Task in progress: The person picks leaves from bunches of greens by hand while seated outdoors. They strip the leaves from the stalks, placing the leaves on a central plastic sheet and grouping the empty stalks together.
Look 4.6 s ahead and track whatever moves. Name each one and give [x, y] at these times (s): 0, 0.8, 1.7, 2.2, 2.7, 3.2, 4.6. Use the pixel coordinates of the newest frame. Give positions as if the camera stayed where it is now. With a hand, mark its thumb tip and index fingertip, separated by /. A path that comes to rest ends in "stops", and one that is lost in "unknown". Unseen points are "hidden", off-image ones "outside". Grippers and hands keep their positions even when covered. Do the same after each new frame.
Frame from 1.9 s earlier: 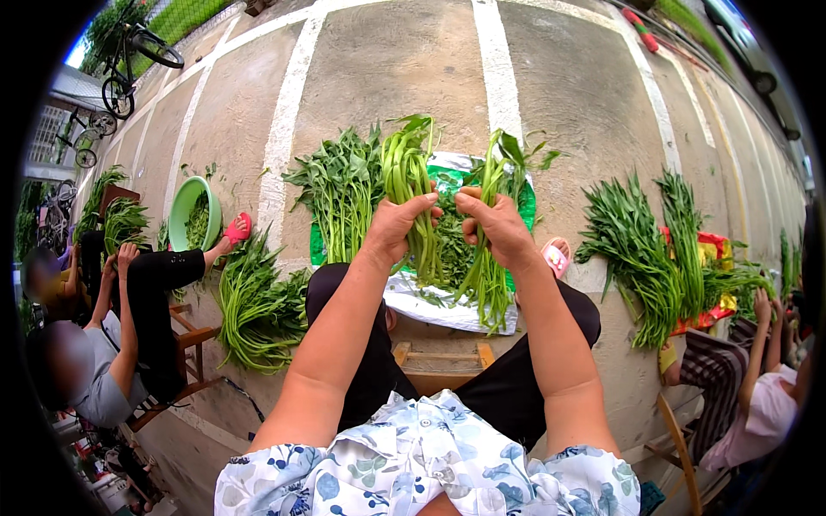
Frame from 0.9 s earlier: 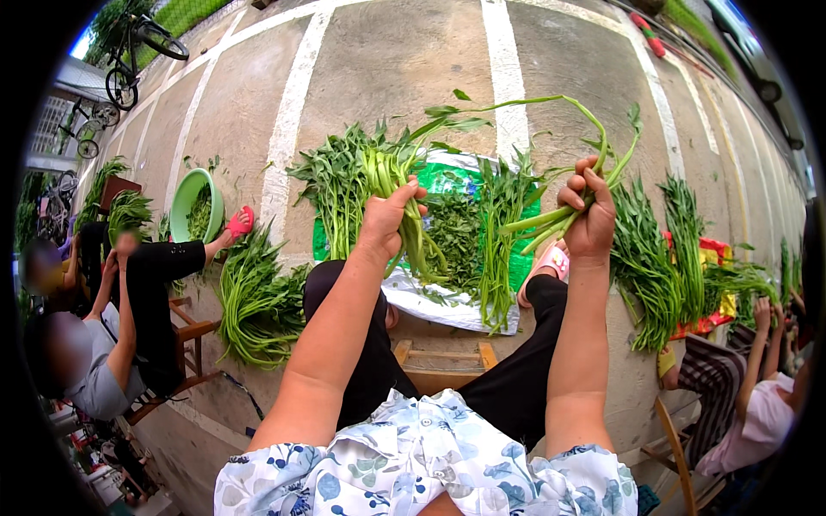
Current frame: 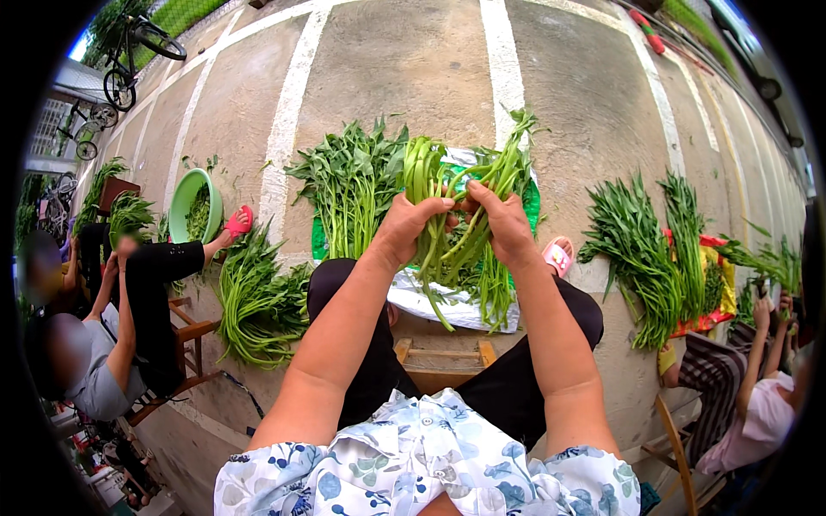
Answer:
bunch of leafy green stalks: [490, 200] [568, 193] [505, 194] [508, 194] [501, 200] [489, 196] [484, 197]
bunch of leafy green stalks: [425, 187] [383, 191] [447, 195] [434, 194] [425, 193] [418, 191] [417, 187]
left hand: [449, 200]/[450, 193] [400, 175]/[400, 173] [477, 228]/[471, 210] [462, 211]/[458, 207] [454, 203]/[453, 199] [442, 187]/[448, 189] [446, 191]/[444, 185]
right hand: [474, 184]/[471, 190] [590, 166]/[582, 168] [497, 165]/[491, 173] [502, 167]/[496, 165] [497, 173]/[492, 175] [461, 202]/[457, 198] [462, 195]/[464, 194]

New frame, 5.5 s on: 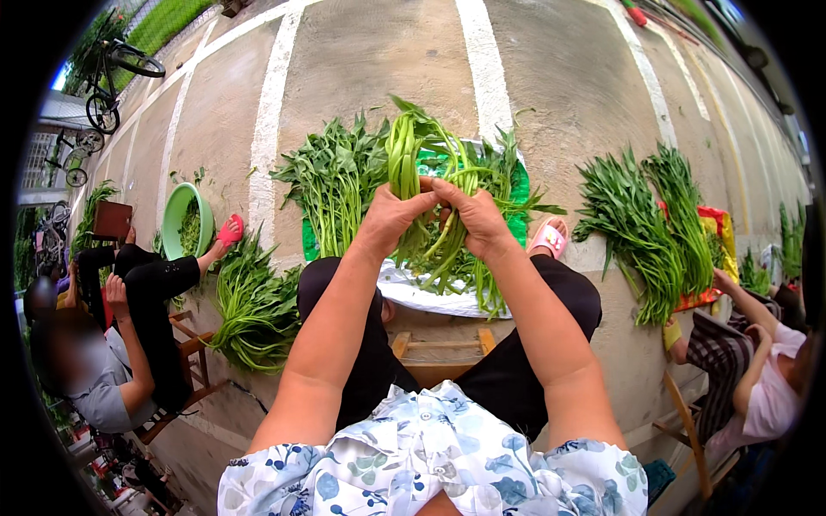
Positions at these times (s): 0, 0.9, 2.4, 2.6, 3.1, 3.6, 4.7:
bunch of leafy green stalks: [458, 200] [480, 182] [466, 184] [467, 184] [531, 175] [468, 183] [478, 185]
bunch of leafy green stalks: [404, 174] [413, 179] [417, 181] [417, 181] [382, 184] [415, 181] [420, 182]
left hand: [439, 193]/[438, 185] [440, 195]/[445, 189] [438, 195]/[445, 195] [438, 195]/[444, 195] [400, 174]/[406, 172] [438, 199]/[445, 197] [447, 203]/[448, 198]
right hand: [438, 184]/[429, 187] [454, 177]/[454, 177] [444, 184]/[441, 190] [444, 184]/[441, 187] [525, 150]/[520, 156] [454, 174]/[449, 182] [456, 184]/[453, 183]

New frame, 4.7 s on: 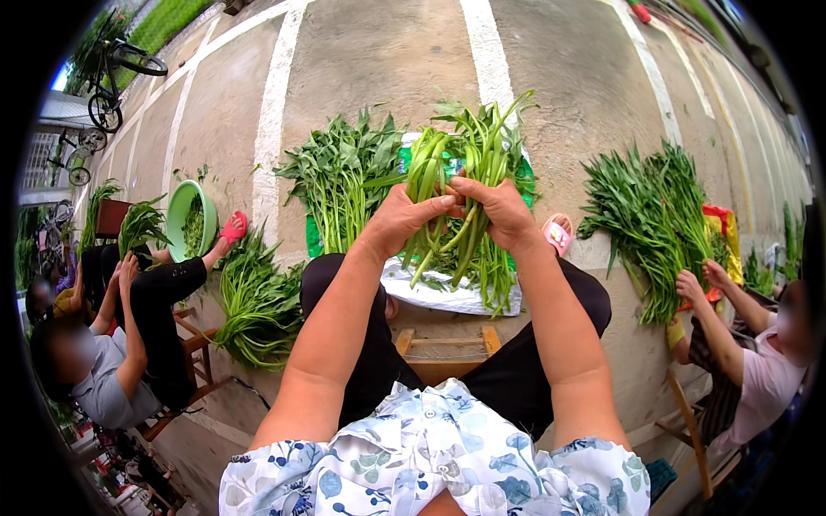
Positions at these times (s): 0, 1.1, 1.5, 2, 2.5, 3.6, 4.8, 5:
bunch of leafy green stalks: [483, 181] [562, 180] [517, 185] [576, 177] [478, 190] [493, 190] [465, 194] [472, 193]
bunch of leafy green stalks: [425, 178] [386, 186] [385, 183] [366, 187] [428, 176] [412, 181] stops
left hand: [451, 199]/[452, 194] [413, 175]/[415, 174] [389, 159]/[408, 173] [376, 160]/[385, 167] [455, 195]/[451, 196] [436, 186]/[440, 180] [431, 177]/[446, 177] [423, 171]/[441, 172]
right hand: [461, 179]/[458, 179] [564, 146]/[561, 138] [496, 176]/[495, 169] [595, 144]/[592, 140] [453, 182]/[453, 183] [483, 173]/[477, 176] [440, 198]/[439, 188] [458, 188]/[455, 184]

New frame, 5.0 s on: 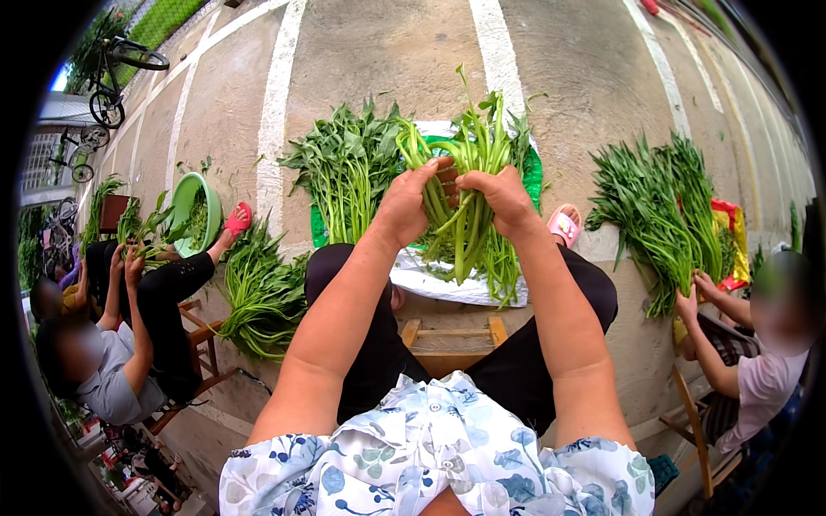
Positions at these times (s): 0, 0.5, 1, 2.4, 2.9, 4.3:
bunch of leafy green stalks: [480, 183] [516, 175] [473, 184] [471, 186] [541, 149] [493, 180]
bunch of leafy green stalks: [421, 168] [418, 185] [425, 164] [413, 170] [387, 167] hidden
left hand: [429, 160]/[448, 162] [425, 159]/[444, 159] [442, 170]/[458, 171] [440, 178]/[439, 173] [405, 160]/[407, 158] [481, 171]/[496, 173]
right hand: [466, 178]/[462, 173] [504, 159]/[498, 159] [447, 190]/[446, 175] [451, 195]/[443, 182] [509, 150]/[512, 149] [486, 190]/[484, 176]

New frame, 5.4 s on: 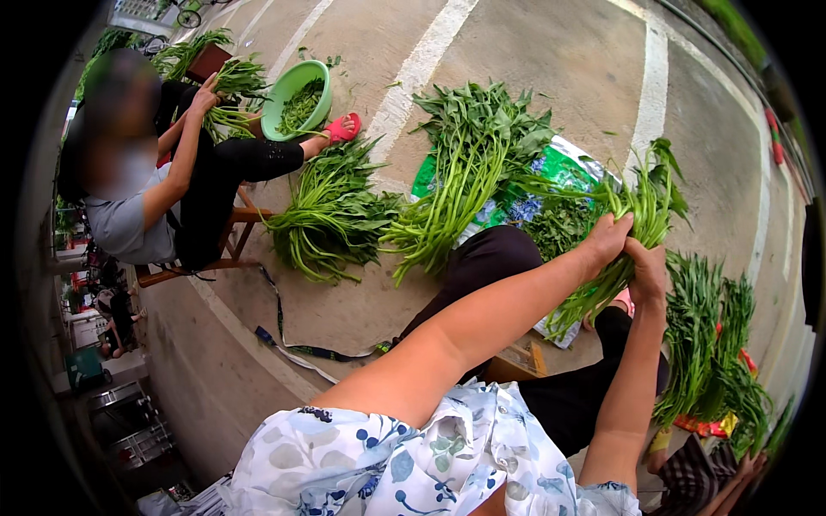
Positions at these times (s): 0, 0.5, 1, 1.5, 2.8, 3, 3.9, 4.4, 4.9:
bunch of leafy green stalks: [635, 226] [630, 216] [630, 228] [602, 238] [610, 254] [614, 263] [601, 260] [613, 250] [620, 264]
left hand: [630, 214]/[637, 224] [626, 208]/[634, 213] [610, 206]/[613, 211] [597, 245]/[604, 245] [595, 237]/[607, 248] [590, 229]/[600, 240] [598, 246]/[608, 257] [632, 300]/[630, 262] [619, 265]/[616, 262]
right hand: [629, 239]/[630, 224] [623, 230]/[624, 214] [623, 235]/[623, 222] [596, 268]/[599, 245] [596, 263]/[598, 248] [610, 265]/[612, 251] [585, 273]/[588, 255] [609, 282]/[612, 265] [595, 283]/[599, 268]

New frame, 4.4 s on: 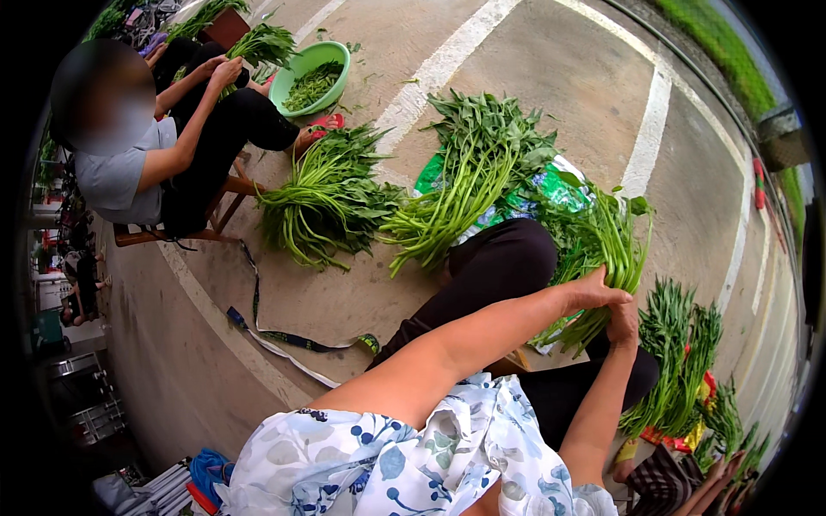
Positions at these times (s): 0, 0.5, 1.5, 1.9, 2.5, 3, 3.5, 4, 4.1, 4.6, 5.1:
bunch of leafy green stalks: [613, 258] [622, 269] [566, 253] [585, 254] [653, 235] [725, 330] [707, 312] [648, 242] [607, 249] [612, 258] [597, 258]
left hand: [631, 300]/[627, 270] [625, 267]/[616, 269] [533, 155]/[540, 162] [523, 151]/[530, 156] [501, 111]/[507, 118] [512, 121]/[513, 124] [547, 142]/[551, 143] [582, 156]/[584, 153] [600, 170]/[601, 160] [581, 280]/[603, 264] [582, 278]/[602, 263]
right hand: [607, 286]/[609, 273] [600, 282]/[603, 271] [588, 309]/[590, 295] [619, 320]/[619, 310] [680, 312]/[678, 298] [712, 346]/[714, 343] [702, 311]/[703, 313] [631, 251]/[630, 251] [587, 263]/[588, 264] [606, 277]/[607, 279] [573, 282]/[576, 284]

